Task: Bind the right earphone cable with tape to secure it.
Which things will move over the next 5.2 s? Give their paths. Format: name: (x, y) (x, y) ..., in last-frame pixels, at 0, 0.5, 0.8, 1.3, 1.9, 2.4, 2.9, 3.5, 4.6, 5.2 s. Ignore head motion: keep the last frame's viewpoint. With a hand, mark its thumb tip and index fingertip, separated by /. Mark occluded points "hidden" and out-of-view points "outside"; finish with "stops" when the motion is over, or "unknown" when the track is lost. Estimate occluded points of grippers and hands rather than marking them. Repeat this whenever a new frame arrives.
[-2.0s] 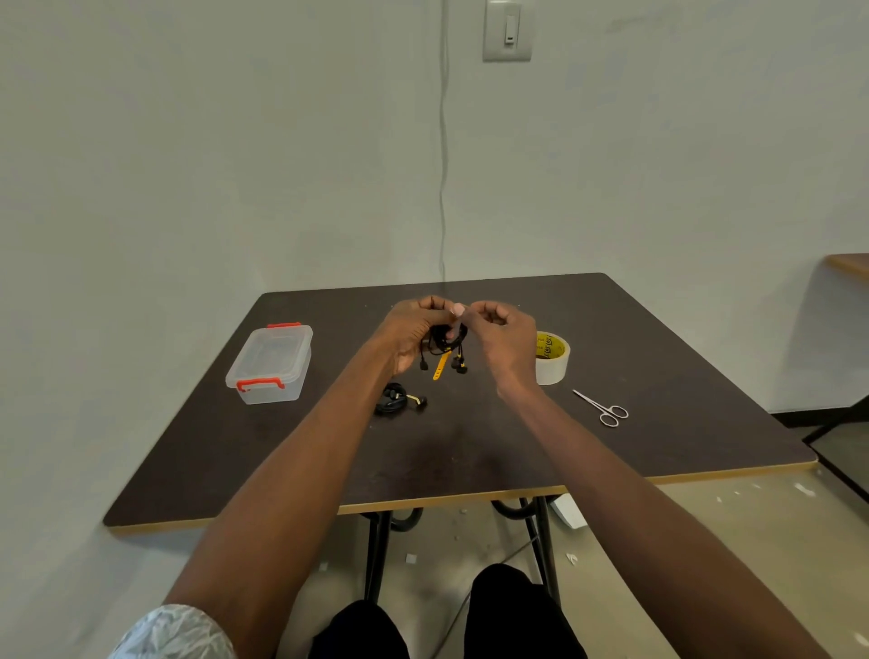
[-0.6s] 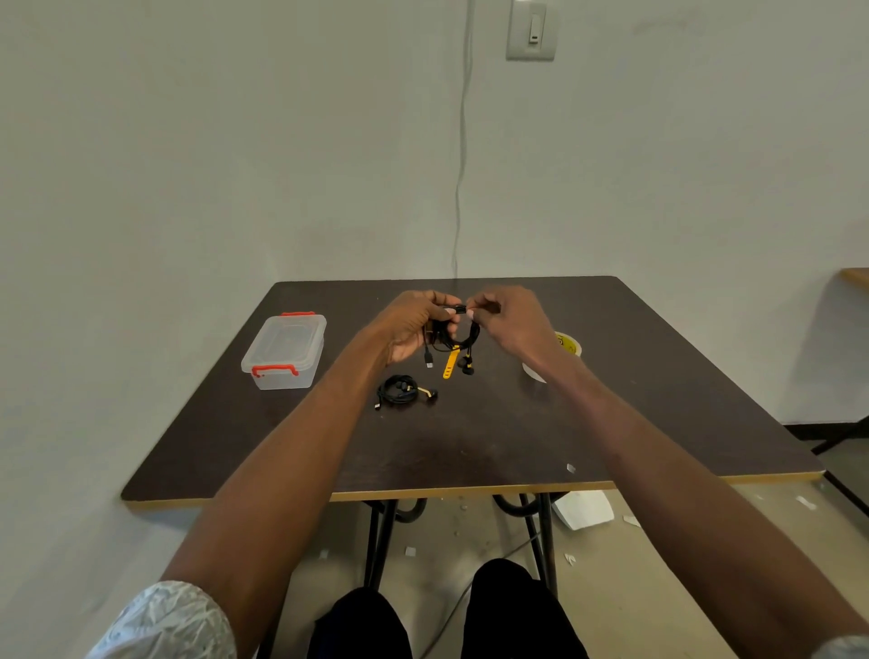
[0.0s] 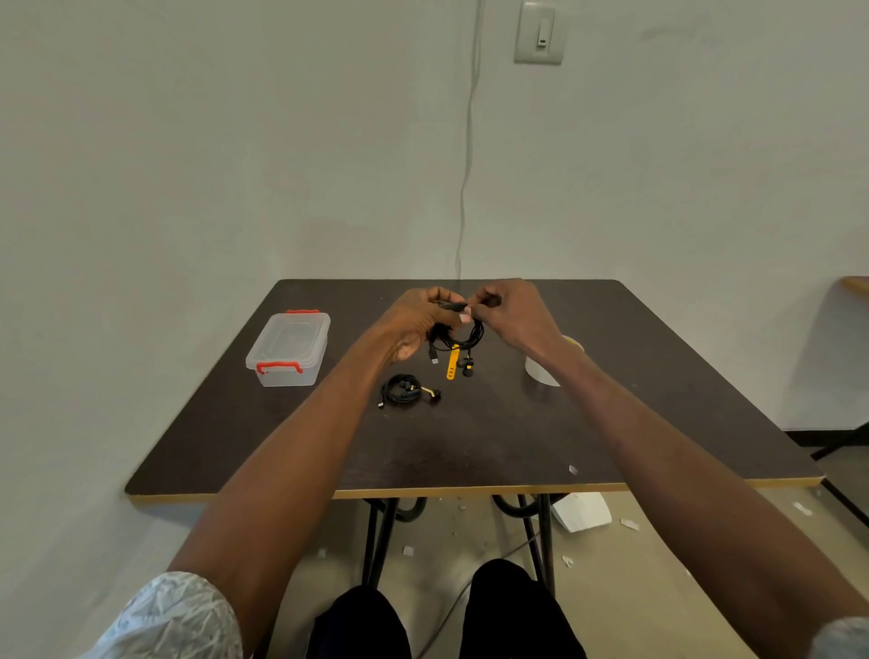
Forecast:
left hand: (470, 326)/(464, 307) (461, 317)/(456, 298) (462, 307)/(453, 292) (463, 304)/(450, 302) (457, 305)/(462, 311) (457, 313)/(464, 310) (457, 308)/(464, 300) (454, 305)/(455, 304) (461, 314)/(466, 309) (464, 313)/(468, 313)
right hand: (474, 309)/(471, 313) (472, 303)/(475, 305) (472, 300)/(475, 303) (470, 295)/(474, 297) (466, 301)/(469, 304) (468, 316)/(470, 311) (472, 320)/(471, 313) (470, 295)/(471, 297) (484, 307)/(481, 307) (477, 305)/(485, 300)

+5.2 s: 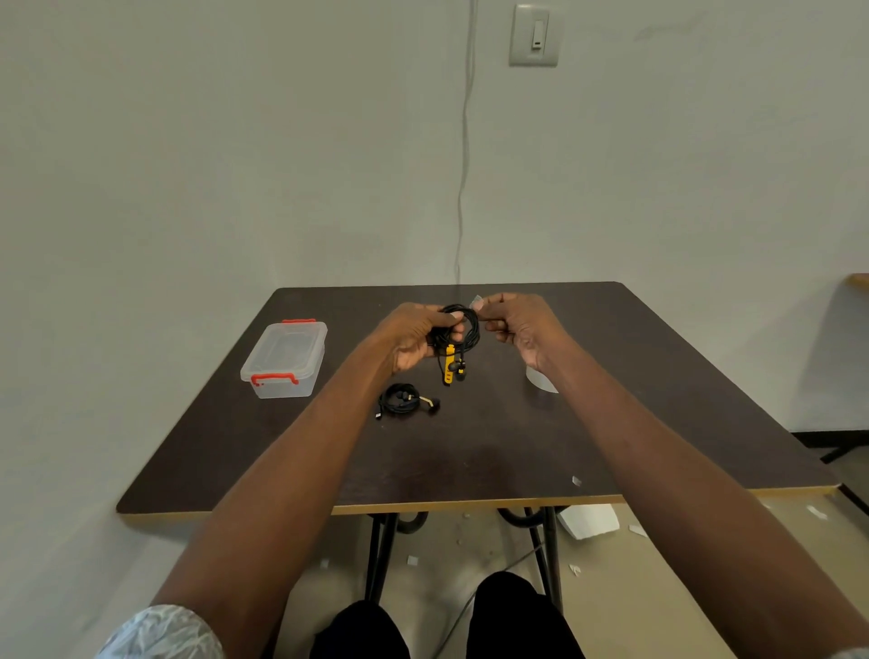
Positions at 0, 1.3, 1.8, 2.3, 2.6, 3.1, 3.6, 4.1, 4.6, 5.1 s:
coiled black earphone cable with yellow strap: (456, 333) (447, 339) (447, 339) (448, 340) (448, 336) (448, 345) stops
left hand: (460, 321)/(465, 320) (456, 332)/(459, 330) (455, 332)/(455, 331) (456, 332)/(457, 332) (454, 328)/(454, 325) (457, 338)/(457, 334) (455, 343)/(454, 335) (460, 344)/(460, 327) (458, 341)/(460, 336) (462, 336)/(459, 335)
right hand: (473, 312)/(481, 307) (468, 324)/(471, 326) (467, 320)/(473, 315) (468, 315)/(483, 308) (470, 315)/(481, 310) (476, 334)/(484, 333) (475, 332)/(476, 325) (470, 319)/(476, 309) (467, 321)/(478, 310) (476, 316)/(477, 310)

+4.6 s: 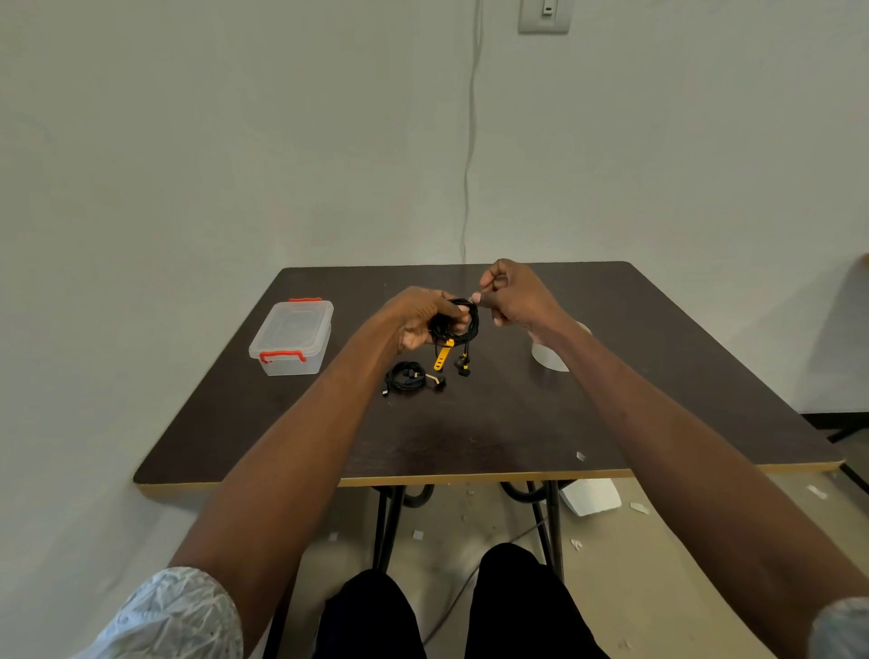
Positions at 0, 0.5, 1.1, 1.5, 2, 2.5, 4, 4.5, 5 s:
coiled black earphone cable with yellow strap: (455, 326) (454, 323) (461, 329) (460, 325) (464, 328) (466, 328) (467, 335) (494, 333) (493, 375)
left hand: (464, 317)/(467, 313) (468, 313)/(466, 312) (468, 303)/(470, 308) (461, 308)/(463, 307) (478, 314)/(473, 304) (465, 305)/(471, 299) (453, 322)/(449, 311) (478, 326)/(483, 326) (455, 334)/(460, 333)
right hand: (474, 297)/(485, 287) (482, 293)/(484, 286) (479, 295)/(480, 290) (477, 295)/(478, 290) (482, 290)/(487, 289) (480, 289)/(480, 287) (469, 328)/(464, 328) (495, 325)/(497, 325) (496, 349)/(509, 355)

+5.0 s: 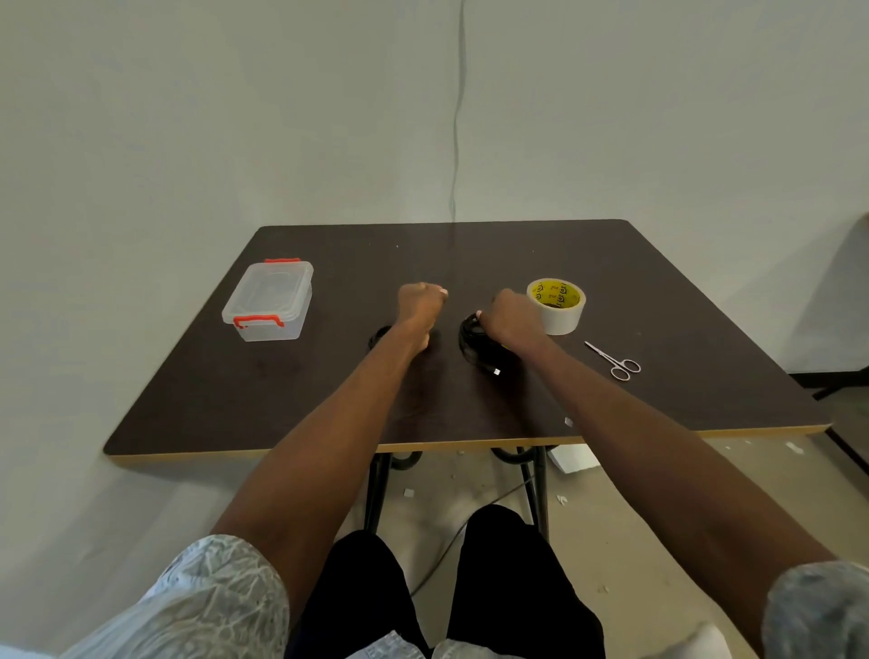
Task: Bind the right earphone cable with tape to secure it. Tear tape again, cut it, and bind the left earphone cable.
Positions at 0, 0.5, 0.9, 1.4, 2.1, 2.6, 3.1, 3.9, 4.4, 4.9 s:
coiled black earphone cable with yellow strap: (481, 340) (509, 338) stops
clear tape roll with yellow core: (555, 306) (555, 306) (565, 304) (569, 294) (561, 278) (541, 281) (537, 290) (560, 281) (563, 279) (522, 291)
left hand: (442, 297)/(447, 295) (459, 295)/(469, 294) (505, 298)/(514, 297) (492, 287)/(498, 282) (516, 280)/(516, 284) (497, 288)/(499, 285) (488, 291)/(496, 284) (498, 292)/(502, 269) (507, 298)/(522, 271) (502, 277)/(506, 278)
right hand: (484, 312)/(498, 318) (574, 275)/(567, 277) (576, 294)/(583, 316) (582, 301)/(582, 311) (580, 291)/(574, 295) (561, 292)/(561, 290) (554, 297)/(567, 278) (541, 300)/(543, 291) (536, 311)/(525, 303) (571, 274)/(563, 269)

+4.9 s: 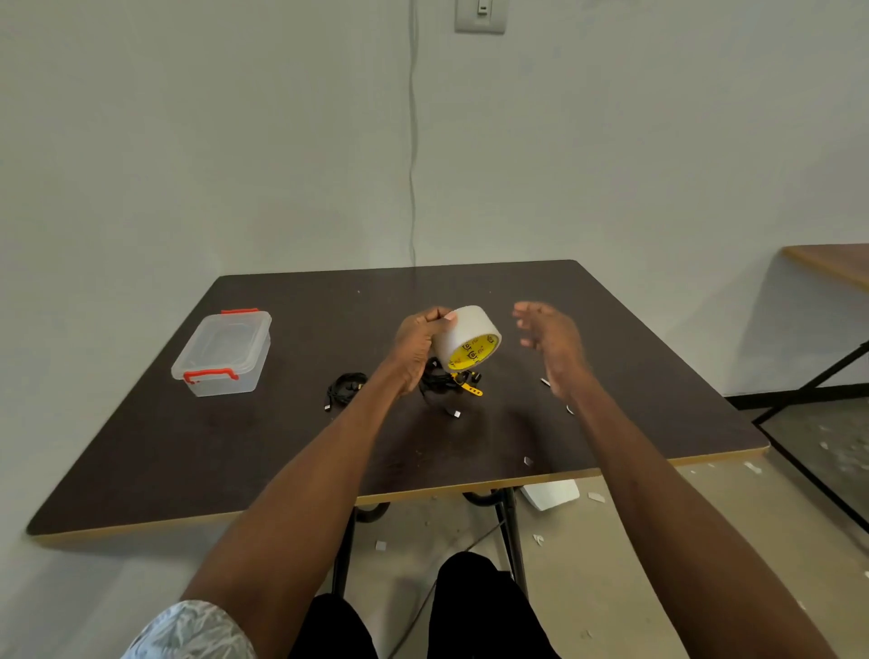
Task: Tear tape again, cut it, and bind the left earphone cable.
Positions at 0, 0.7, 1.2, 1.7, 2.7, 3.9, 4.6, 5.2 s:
clear tape roll with yellow core: (467, 338) (454, 352) (451, 354) (452, 354) (438, 363) (430, 361) (432, 365) (452, 324)
left hand: (456, 321)/(460, 322) (448, 329)/(452, 331) (445, 328)/(437, 318) (445, 327)/(434, 314) (435, 332)/(427, 317) (425, 331)/(415, 318) (427, 334)/(417, 322) (421, 305)/(425, 306)
right hand: (521, 315)/(513, 311) (467, 341)/(473, 335) (460, 342)/(465, 339) (461, 347)/(469, 342) (452, 354)/(450, 347) (438, 355)/(442, 348) (452, 363)/(438, 354) (442, 318)/(439, 312)

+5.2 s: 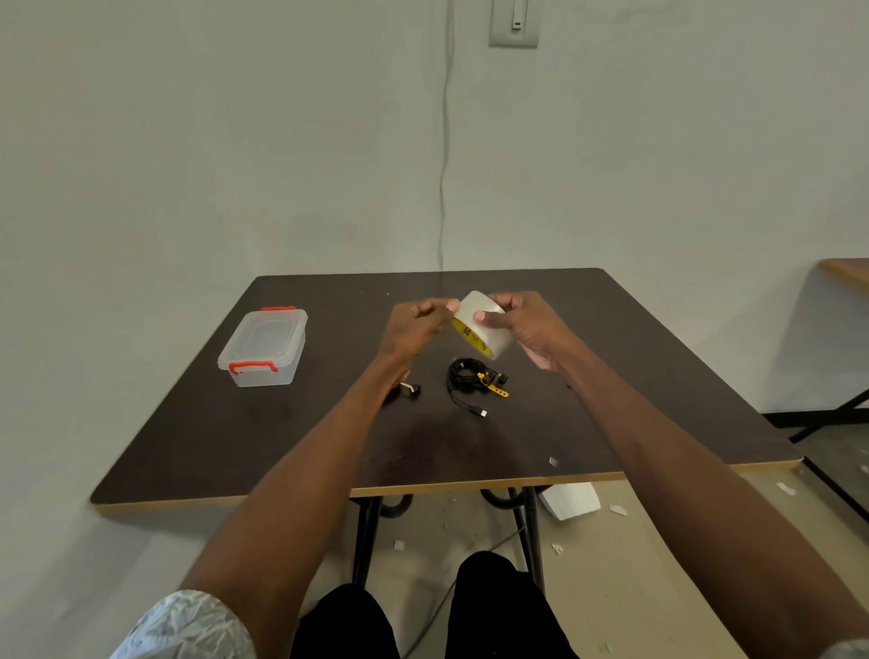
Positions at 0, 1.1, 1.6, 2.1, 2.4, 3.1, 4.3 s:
clear tape roll with yellow core: (482, 325) (501, 337) (503, 339) (513, 342) (512, 341) (528, 346) (541, 351)
left hand: (453, 306)/(456, 307) (464, 332)/(473, 333) (467, 330)/(474, 335) (463, 335)/(471, 332) (483, 334)/(485, 337) (482, 339)/(490, 340) (497, 347)/(502, 349)
right hand: (474, 318)/(470, 313) (486, 334)/(495, 338) (490, 336)/(486, 334) (502, 341)/(502, 342) (501, 339)/(497, 336) (517, 330)/(514, 325) (522, 324)/(523, 330)

